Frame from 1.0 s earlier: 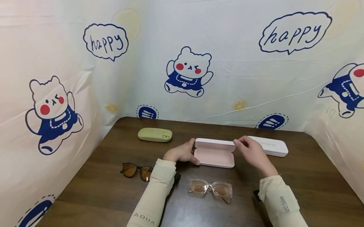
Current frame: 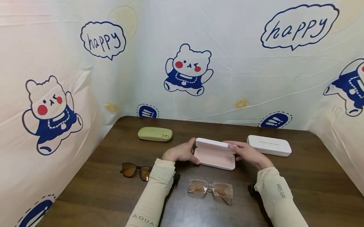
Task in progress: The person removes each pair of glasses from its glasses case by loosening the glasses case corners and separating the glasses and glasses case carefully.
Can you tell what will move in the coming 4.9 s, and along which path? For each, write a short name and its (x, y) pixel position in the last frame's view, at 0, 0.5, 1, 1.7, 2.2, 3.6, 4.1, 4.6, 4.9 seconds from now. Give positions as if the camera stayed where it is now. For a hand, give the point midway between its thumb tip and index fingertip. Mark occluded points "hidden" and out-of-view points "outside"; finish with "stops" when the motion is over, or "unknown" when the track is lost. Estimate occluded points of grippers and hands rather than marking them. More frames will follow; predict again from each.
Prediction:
right hand: (221, 144) (221, 146) (220, 149) (220, 153) (219, 155) (217, 160) stops

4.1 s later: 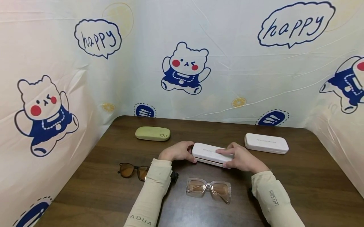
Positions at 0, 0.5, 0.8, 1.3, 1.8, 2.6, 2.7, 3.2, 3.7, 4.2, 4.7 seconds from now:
white glasses case: (213, 155) (213, 155) (212, 155) (212, 155) (211, 155) (212, 156) (211, 155) (205, 139) (202, 136) stops
left hand: (191, 156) (191, 155) (191, 155) (191, 155) (194, 153) (195, 155) (193, 153) (188, 139) stops
right hand: (215, 159) (215, 158) (214, 158) (214, 158) (214, 159) (213, 159) (212, 157) (206, 141) (204, 136) stops

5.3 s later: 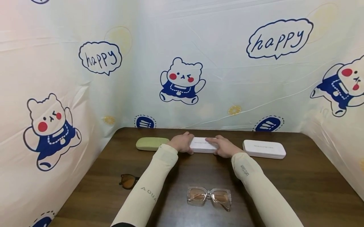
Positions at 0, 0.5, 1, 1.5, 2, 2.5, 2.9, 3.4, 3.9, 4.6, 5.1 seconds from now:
white glasses case: (264, 149) (264, 149) (264, 149) (263, 148) (265, 148) (260, 157) (251, 164) (231, 167) (213, 167) (208, 166) (210, 166)
left hand: (188, 147) (191, 146) (194, 143) (235, 143) (244, 147) (239, 156) (228, 164) (209, 169) (193, 167) (189, 166) (188, 167)
right hand: (205, 145) (208, 145) (237, 140) (268, 148) (270, 149) (266, 158) (256, 165) (237, 168) (219, 170) stops

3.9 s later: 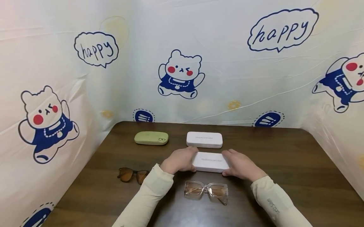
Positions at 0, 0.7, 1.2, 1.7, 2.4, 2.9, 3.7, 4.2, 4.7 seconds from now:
white glasses case: (211, 162) (206, 161) (207, 161) (207, 161) (208, 158) (208, 158) (202, 154) (203, 155) (205, 158)
black sunglasses: hidden hidden hidden hidden (208, 163) (208, 163) (204, 160) (204, 159) (218, 163)
right hand: (217, 165) (214, 162) (215, 163) (214, 161) (216, 154) (216, 150) (202, 158) (203, 160) (216, 164)

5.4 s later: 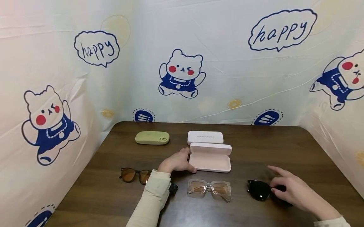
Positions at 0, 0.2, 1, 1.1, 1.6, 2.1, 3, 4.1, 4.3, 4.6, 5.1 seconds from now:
black sunglasses: (270, 192) (274, 195) (281, 196) stops
right hand: (267, 191) (270, 195) (262, 176) (255, 167) (219, 144) (214, 152) (215, 159) (213, 165) (213, 165) (214, 164) (218, 163)

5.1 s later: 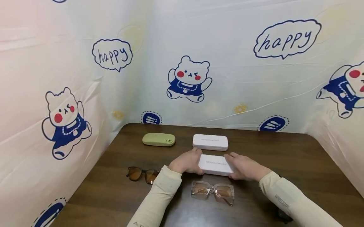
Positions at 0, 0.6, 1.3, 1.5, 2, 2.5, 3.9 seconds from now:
white glasses case: (216, 165) (238, 153) (255, 147) (256, 146) (255, 147) (259, 147) (264, 148)
left hand: (197, 165) (218, 154) (236, 147) (238, 146) (240, 147) (243, 147) (243, 146)
right hand: (222, 166) (244, 154) (262, 147) (264, 145) (263, 146) (266, 148) (282, 168)

